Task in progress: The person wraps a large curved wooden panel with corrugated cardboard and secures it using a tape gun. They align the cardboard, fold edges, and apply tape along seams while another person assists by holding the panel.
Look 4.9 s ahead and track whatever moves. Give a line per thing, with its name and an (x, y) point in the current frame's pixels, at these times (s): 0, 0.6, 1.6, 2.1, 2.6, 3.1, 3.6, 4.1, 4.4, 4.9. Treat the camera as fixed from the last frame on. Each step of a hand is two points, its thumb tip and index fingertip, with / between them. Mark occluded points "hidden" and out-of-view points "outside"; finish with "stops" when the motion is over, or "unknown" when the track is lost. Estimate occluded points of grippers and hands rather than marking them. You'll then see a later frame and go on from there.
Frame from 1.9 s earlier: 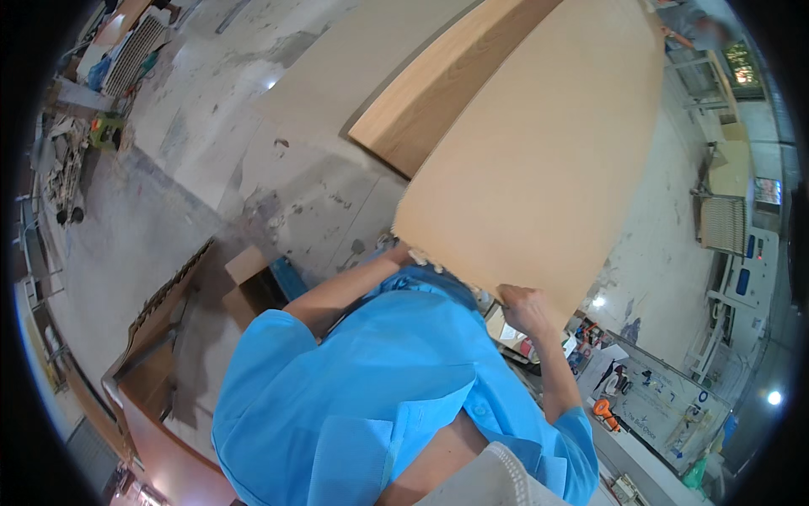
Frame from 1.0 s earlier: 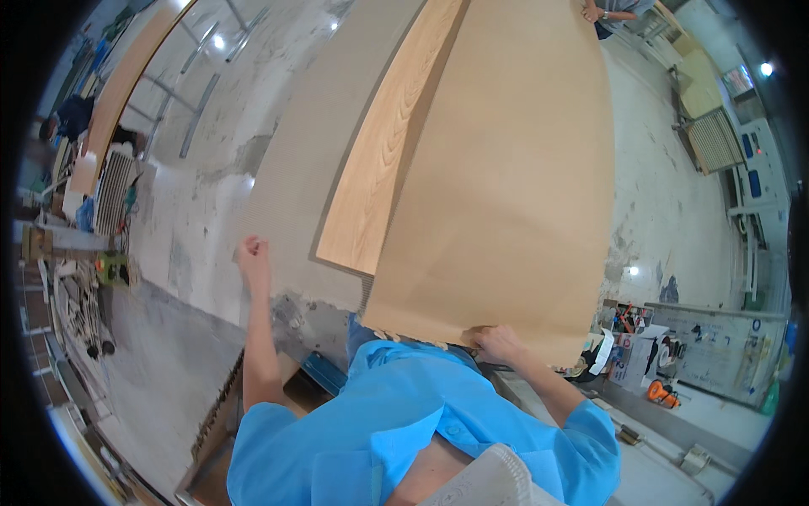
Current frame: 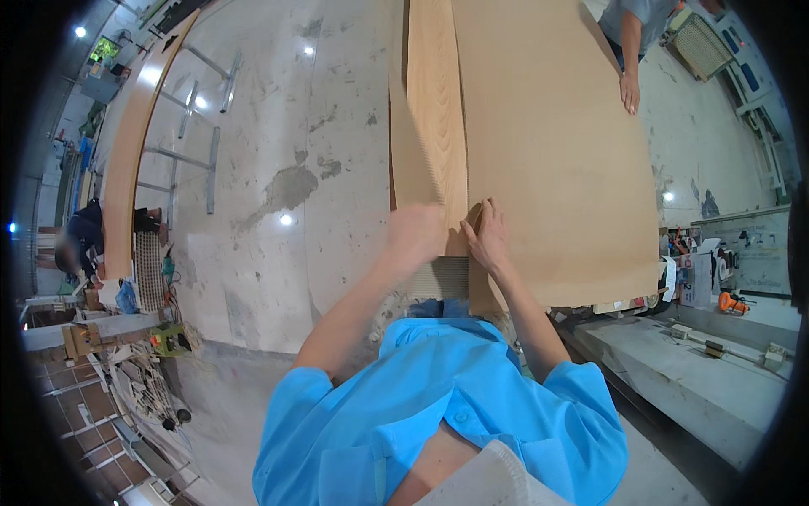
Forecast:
large corrugated cardboard sheet: (544, 158) (527, 160) (471, 40) outside outside outside outside outside outside outside
left hand: (441, 226)/(432, 226) (487, 238)/(482, 237) (337, 47)/(343, 56) outside outside outside outside outside outside outside/(497, 8)
right hand: (465, 225)/(486, 202) (460, 148)/(468, 151) (410, 107)/(418, 105) (368, 78)/(378, 73) (359, 83)/(370, 90) (371, 70)/(370, 86) (431, 26)/(428, 41) (456, 22)/(470, 27) (430, 53)/(436, 61) (431, 60)/(440, 72)

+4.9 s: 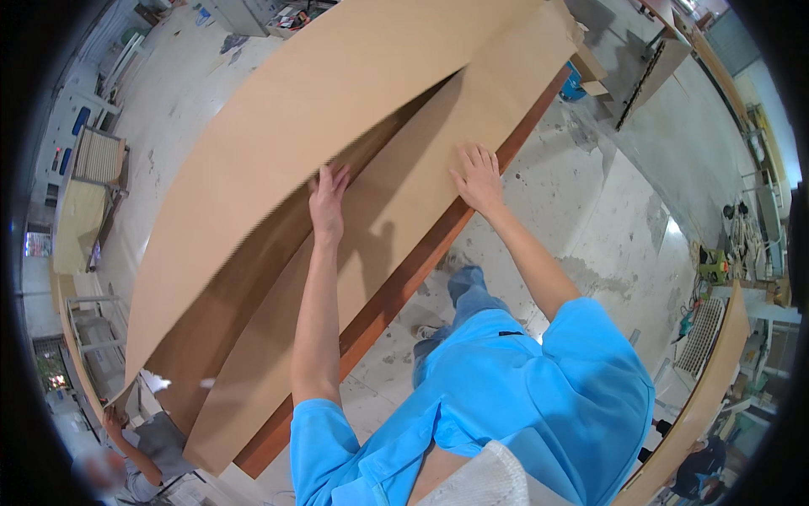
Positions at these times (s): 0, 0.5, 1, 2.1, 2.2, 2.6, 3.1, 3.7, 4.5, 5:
large corrugated cardboard sheet: (297, 152) (420, 173) (400, 191) (369, 139) (368, 131) (361, 116) (331, 130) (309, 149) (247, 260) (231, 286)
left hand: (328, 164)/(323, 161) outside/(357, 8) (466, 192)/(443, 169) (432, 208)/(407, 193) (432, 205)/(407, 190) (508, 197)/(489, 193) (576, 369)/(579, 366) (485, 338)/(482, 334) (414, 440)/(417, 434) (359, 487)/(362, 484)
right hand: (455, 168)/(463, 144) (500, 87)/(502, 68) (498, 81)/(497, 64) (482, 154)/(460, 134) (480, 152)/(460, 131) (481, 141)/(463, 123) (481, 132)/(470, 111) (483, 128)/(477, 108) (332, 332)/(311, 311) (299, 465)/(289, 458)

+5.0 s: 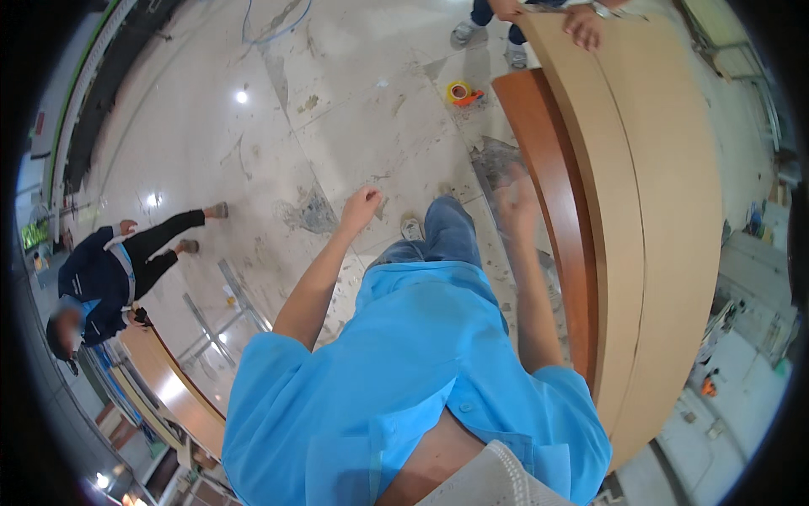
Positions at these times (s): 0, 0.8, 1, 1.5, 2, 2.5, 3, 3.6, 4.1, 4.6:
large corrugated cardboard sheet: (651, 209) (651, 209) (651, 209) (651, 209) (651, 209) (651, 209) (651, 209) (651, 209) (650, 96) (654, 86)
orange tape gun with yellow roll: (463, 94) (472, 103) (431, 101) (328, 44) (337, 16) (457, 21) outside outside (571, 1) (573, 2)
left hand: (382, 196)/(379, 195) (456, 158)/(461, 150) (449, 149)/(452, 142) (335, 78)/(318, 71) (322, 45)/(348, 33) (428, 19)/(439, 39) (496, 28)/(498, 33) (512, 34)/(512, 41) (523, 47)/(520, 55) (552, 56)/(542, 36)
right hand: (505, 185)/(516, 170) (471, 108)/(471, 113) (438, 113)/(444, 113) (352, 73)/(362, 63) (363, 35)/(355, 39) (446, 69)/(468, 83) (526, 44)/(536, 70) (566, 6)/(583, 35) (578, 42)/(595, 72) (564, 42)/(590, 65)

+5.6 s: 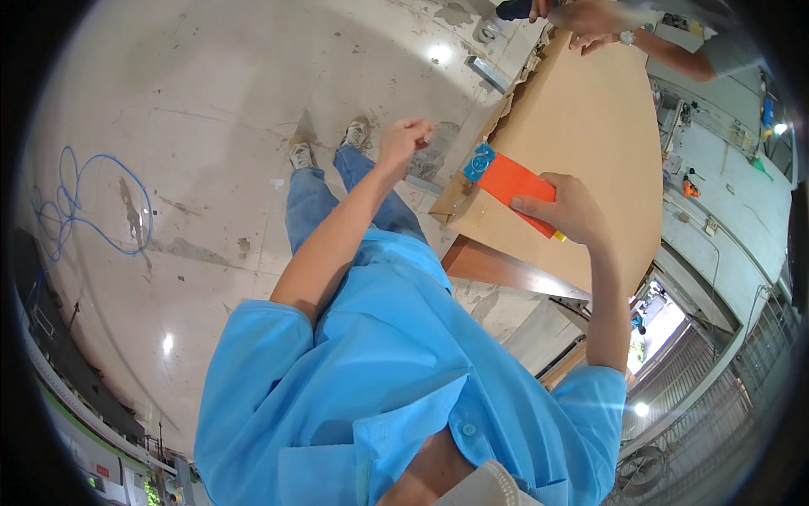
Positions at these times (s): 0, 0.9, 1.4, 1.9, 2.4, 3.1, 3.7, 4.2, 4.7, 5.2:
large corrugated cardboard sheet: (594, 145) (610, 161) (607, 144) (616, 122) (616, 122) (639, 116) (638, 94) (639, 80) (614, 109) (615, 120)
orange tape gun with yellow roll: (516, 187) (555, 202) (539, 185) (557, 171) (564, 91) (595, 155) (607, 114) (590, 34) (605, 55) (627, 98)
left hand: (432, 127)/(434, 132) (493, 200)/(516, 175) (491, 200)/(514, 175) (506, 133)/(513, 143) (465, 68)/(467, 70) (532, 137)/(554, 122) (569, 119)/(561, 115) (513, 25)/(514, 29) (542, 57)/(542, 70) (528, 66)/(524, 72)
right hand: (516, 204)/(538, 207) (559, 218)/(570, 218) (533, 203)/(550, 206) (572, 178)/(576, 187) (567, 98)/(590, 115) (601, 172)/(611, 176) (612, 122)/(623, 131) (603, 38)/(602, 50) (618, 68)/(623, 71) (639, 112)/(637, 105)

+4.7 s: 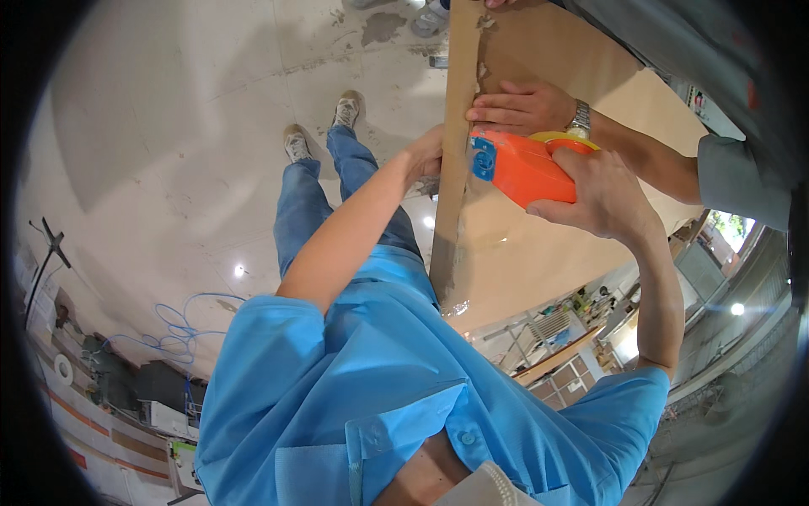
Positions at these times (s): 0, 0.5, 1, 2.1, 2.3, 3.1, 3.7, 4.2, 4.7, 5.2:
large corrugated cardboard sheet: (550, 240) (561, 236) (582, 243) (570, 121) (566, 174) (584, 173) (593, 167) stops
orange tape gun with yellow roll: (526, 167) (586, 183) (581, 178) (532, 35) (540, 31) (585, 56) (553, 91) (470, 144) (480, 113) (473, 83)
left hand: (473, 122)/(483, 131) (462, 142)/(465, 141) (507, 193)/(531, 161) (418, 13)/(427, 14) (478, 30)/(489, 33) (538, 90)/(543, 53) (498, 27)/(510, 50) outside/(454, 16) outside outside
right hand: (541, 205)/(565, 170) (596, 217)/(607, 179) (584, 205)/(604, 191) (544, 50)/(551, 31) (554, 45)/(560, 26) (590, 71)/(603, 61) (559, 114)/(577, 115) (471, 168)/(469, 166) (488, 124)/(475, 140) (470, 97)/(466, 113)

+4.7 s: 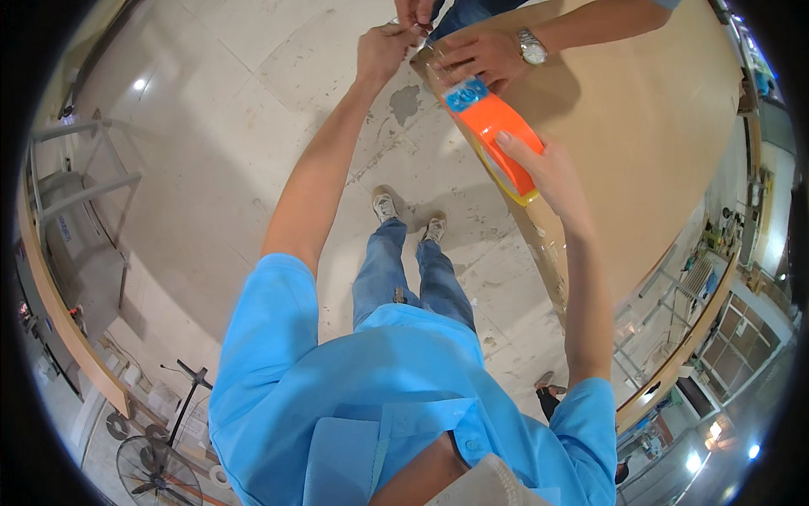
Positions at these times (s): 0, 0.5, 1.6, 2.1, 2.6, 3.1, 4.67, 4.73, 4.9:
large corrugated cardboard sheet: (626, 126) (626, 126) (626, 126) (626, 126) (626, 126) (648, 202) (623, 306) (631, 315) (654, 332)
orange tape gun with yellow roll: (496, 133) (475, 117) (472, 150) (481, 162) (486, 164) (540, 240) (556, 322) (553, 320) (541, 317)
left hand: (418, 35)/(416, 47) (406, 40)/(425, 40) (427, 41)/(423, 51) (463, 46)/(468, 55) (437, 99)/(443, 98) (478, 125)/(442, 103) (548, 265)/(532, 232) (553, 278)/(532, 249) (566, 309)/(542, 290)
right hand: (502, 139)/(509, 153) (478, 129)/(491, 138) (476, 158)/(490, 165) (478, 174)/(496, 174) (483, 191)/(513, 179) (536, 275)/(556, 251) (559, 342)/(560, 323) (556, 338)/(555, 320) (543, 323)/(545, 306)

